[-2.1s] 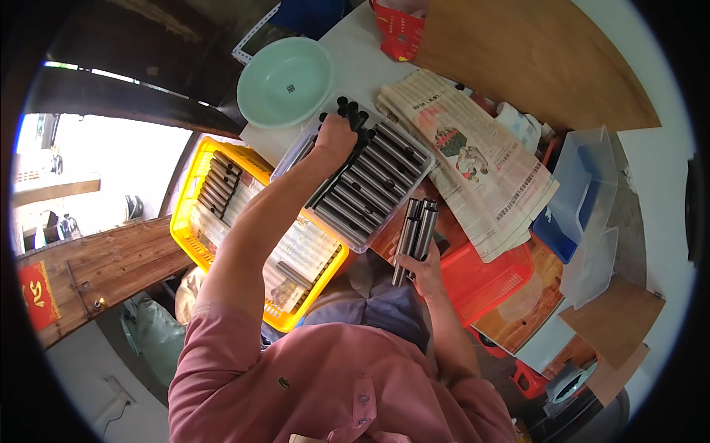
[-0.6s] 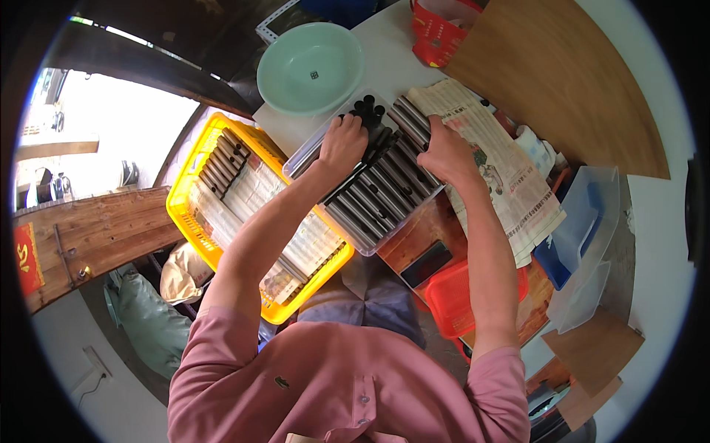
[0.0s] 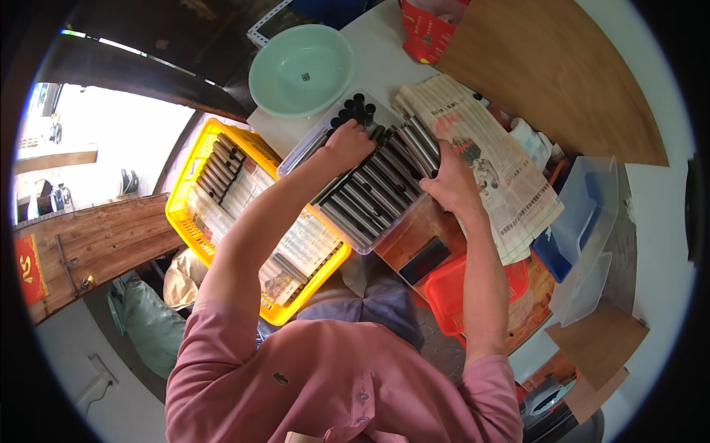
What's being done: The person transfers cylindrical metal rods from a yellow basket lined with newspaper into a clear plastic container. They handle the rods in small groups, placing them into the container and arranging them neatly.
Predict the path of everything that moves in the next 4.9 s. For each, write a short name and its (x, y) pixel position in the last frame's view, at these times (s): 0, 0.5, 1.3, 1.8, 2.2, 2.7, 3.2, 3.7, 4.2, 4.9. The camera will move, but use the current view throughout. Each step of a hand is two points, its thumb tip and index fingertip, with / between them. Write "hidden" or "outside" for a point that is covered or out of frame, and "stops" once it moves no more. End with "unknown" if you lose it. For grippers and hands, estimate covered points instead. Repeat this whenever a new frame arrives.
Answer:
pair of metal rods: hidden hidden (454, 130) (451, 128) (456, 123) (396, 124) (369, 127) (352, 118) (381, 108) hidden
left hand: (362, 149)/(366, 146) (356, 139)/(353, 140) (347, 137)/(353, 128) (349, 146)/(352, 130) (364, 138)/(367, 126) (347, 145)/(347, 131) (350, 146)/(352, 141) (378, 158)/(369, 150) (365, 141)/(362, 131) (339, 193)/(335, 181)
right hand: (431, 179)/(439, 156) (432, 168)/(433, 139) (387, 130)/(387, 128) (460, 121)/(460, 109) (468, 134)/(472, 125) (402, 132)/(404, 118) (387, 139)/(385, 125) (363, 122)/(349, 112) (383, 110)/(380, 96) (397, 142)/(393, 131)

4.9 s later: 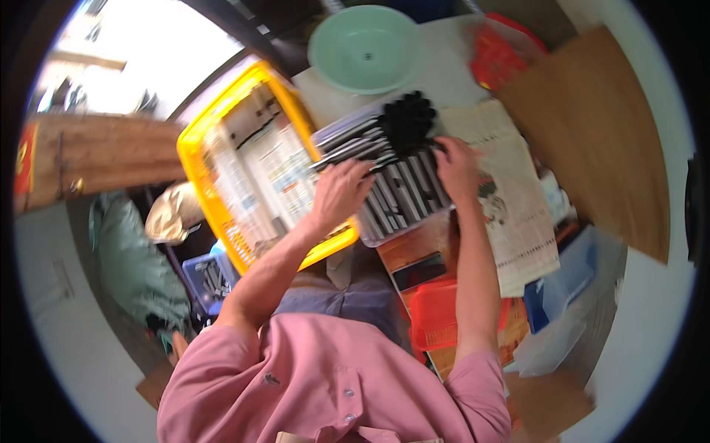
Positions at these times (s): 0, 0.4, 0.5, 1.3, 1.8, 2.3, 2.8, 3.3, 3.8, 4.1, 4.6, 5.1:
bundle of metal rods: hidden (290, 240) (290, 240) (293, 228) (276, 199) (260, 170) (289, 200) (364, 197) (401, 182) (398, 185) (423, 114) (413, 120)
folded newspaper liner sheet: (237, 195) (237, 195) (193, 206) (197, 204) (243, 189) stops
left hand: (370, 179)/(370, 167) (278, 220)/(281, 202) (276, 217)/(282, 202) (232, 241)/(232, 228) (247, 169)/(248, 173) (251, 164)/(249, 174) (281, 202)/(291, 203) (358, 205)/(363, 204) (395, 199)/(391, 193) (392, 210)/(375, 186) (394, 217)/(380, 187) (384, 216)/(379, 194)
right hand: (441, 152)/(440, 140) (338, 223)/(332, 214) (316, 230)/(311, 224) (283, 217)/(290, 210) (265, 166)/(279, 153) (257, 174)/(263, 177) (278, 213)/(286, 200) (354, 219)/(364, 199) (402, 201)/(413, 194) (404, 202)/(418, 196) (414, 114)/(423, 112) (413, 132)/(422, 122)

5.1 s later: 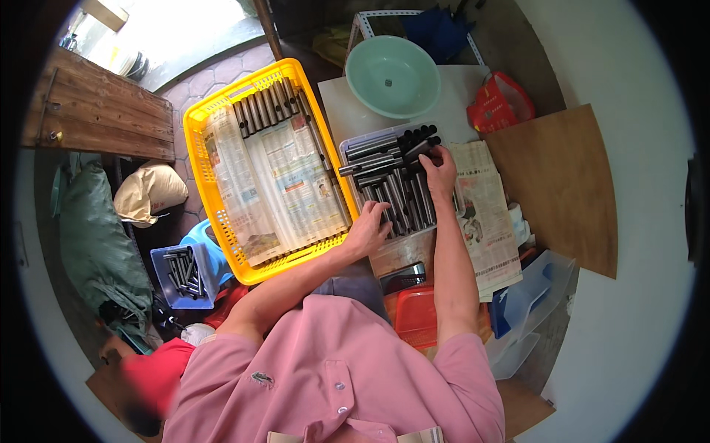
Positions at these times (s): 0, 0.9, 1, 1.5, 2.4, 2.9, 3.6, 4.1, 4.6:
left hand: (389, 224)/(386, 204) (370, 230)/(372, 209) (374, 230)/(376, 209) (388, 233)/(394, 212) (374, 242)/(379, 225) (372, 239)/(374, 211) (374, 171)/(350, 152) (301, 197)/(302, 174) (251, 223)/(254, 218)
right hand: (422, 156)/(429, 149) (426, 199)/(436, 191) (423, 204)/(433, 195) (430, 159)/(433, 155) (419, 154)/(424, 151) (397, 189)/(407, 176) (429, 184)/(441, 175) (361, 212)/(361, 200) (298, 216)/(297, 208)

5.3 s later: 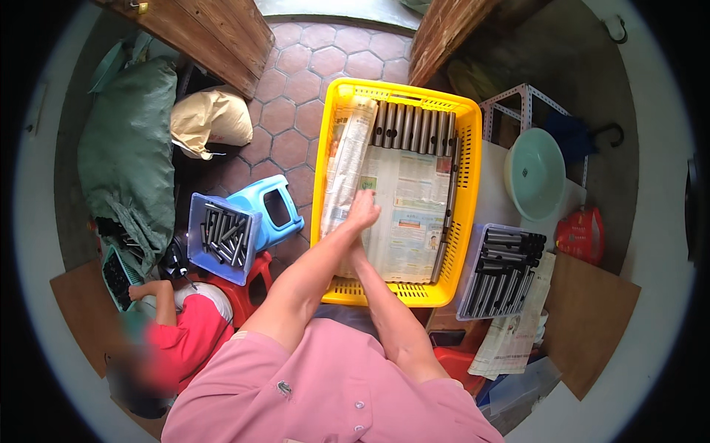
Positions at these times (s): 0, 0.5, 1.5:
bundle of metal rods: (413, 128) (413, 128) (395, 128)
folded newspaper liner sheet: (348, 172) (333, 175) (334, 174)
left hand: (377, 205)/(374, 191) (367, 144)/(334, 132) (384, 129)/(377, 124)
right hand: (335, 229)/(342, 219) (351, 245)/(354, 230) (410, 130)/(425, 130)

